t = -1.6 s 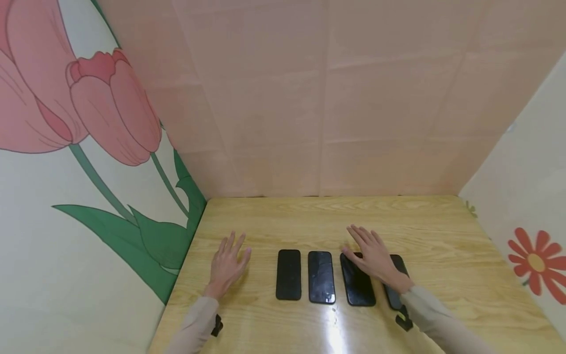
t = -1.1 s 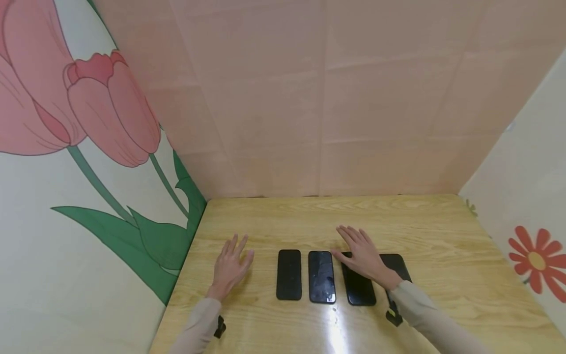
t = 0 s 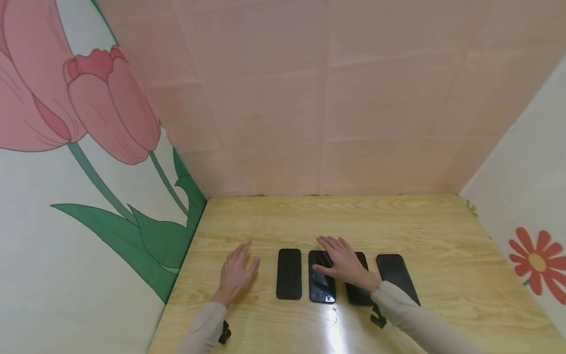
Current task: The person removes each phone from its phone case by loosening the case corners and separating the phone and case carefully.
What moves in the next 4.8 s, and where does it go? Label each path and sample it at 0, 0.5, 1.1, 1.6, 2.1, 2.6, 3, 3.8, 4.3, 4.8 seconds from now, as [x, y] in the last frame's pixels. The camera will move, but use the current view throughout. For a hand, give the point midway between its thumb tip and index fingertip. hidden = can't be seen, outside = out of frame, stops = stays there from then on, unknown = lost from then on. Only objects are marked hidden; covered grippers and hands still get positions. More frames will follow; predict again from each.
black smartphone: [289, 273] [289, 273] [289, 273] [289, 273] [289, 273] [288, 272] [287, 273] [286, 273] [287, 272] [287, 259]
left hand: [265, 249] [264, 251] [271, 257] [281, 264] [288, 271] [288, 267] [289, 267] [290, 265] [292, 263] [291, 252]
right hand: [326, 253] [314, 257] [307, 262] [305, 262] [303, 265] [300, 264] [300, 264] [302, 263] [307, 255] [306, 242]

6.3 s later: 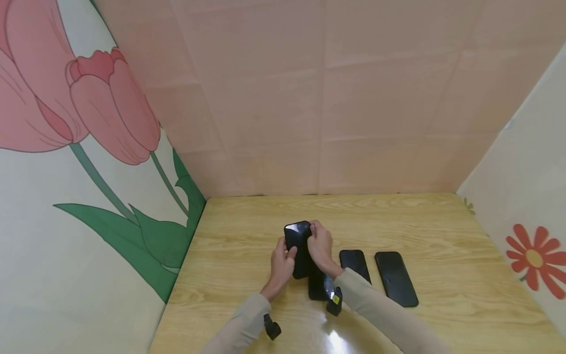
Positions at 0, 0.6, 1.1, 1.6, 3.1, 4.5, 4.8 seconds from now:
black smartphone: [300, 249] [298, 249] [296, 248] [294, 244] [301, 232] [293, 238] [292, 240]
left hand: [305, 243] [301, 243] [299, 243] [297, 239] [304, 230] [296, 233] [295, 233]
right hand: [319, 226] [318, 227] [315, 227] [314, 237] [329, 237] [318, 247] [322, 241]

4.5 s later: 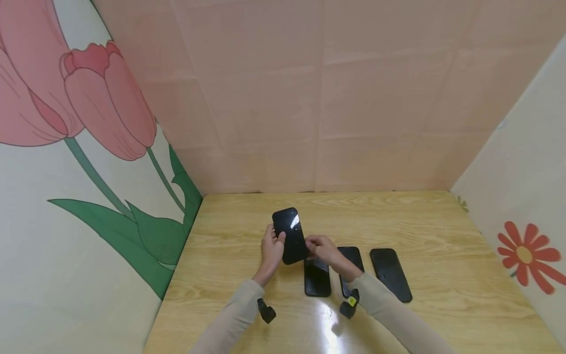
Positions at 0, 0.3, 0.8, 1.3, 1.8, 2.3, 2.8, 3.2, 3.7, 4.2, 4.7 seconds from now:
black smartphone: [290, 235] [289, 237] [289, 237] [290, 238] [290, 239] [291, 239] [291, 239] [292, 240] [292, 239] [295, 240] [300, 243]

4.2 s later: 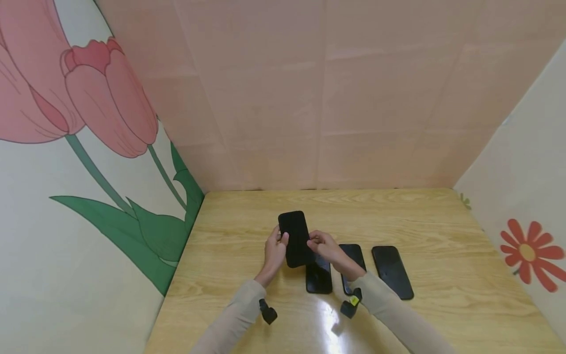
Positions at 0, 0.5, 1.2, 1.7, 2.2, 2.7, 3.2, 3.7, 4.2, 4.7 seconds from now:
black smartphone: [296, 238] [301, 240] [307, 237] [309, 233] [309, 226] [312, 222] stops
dark phone case with camera cutout: [292, 242] [287, 243] [288, 244] [288, 247] [288, 248] [286, 251] [286, 255] stops
left hand: [296, 228] [294, 228] [291, 231] [290, 234] [287, 235] [287, 239] [287, 241] stops
right hand: [318, 242] [322, 243] [327, 240] [330, 237] [330, 231] [331, 226] stops

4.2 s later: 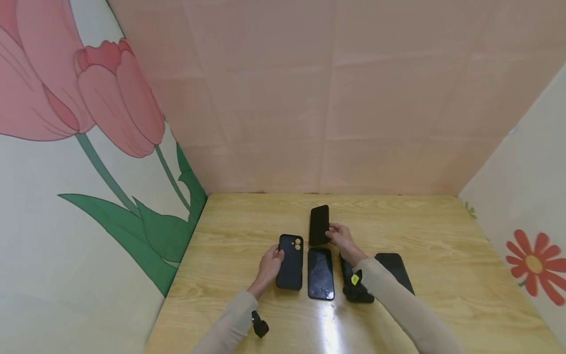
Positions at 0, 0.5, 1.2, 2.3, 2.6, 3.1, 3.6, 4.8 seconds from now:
right hand: [338, 228] [337, 229] [337, 230] [337, 228] [339, 226] [340, 227] [338, 235] [337, 245]

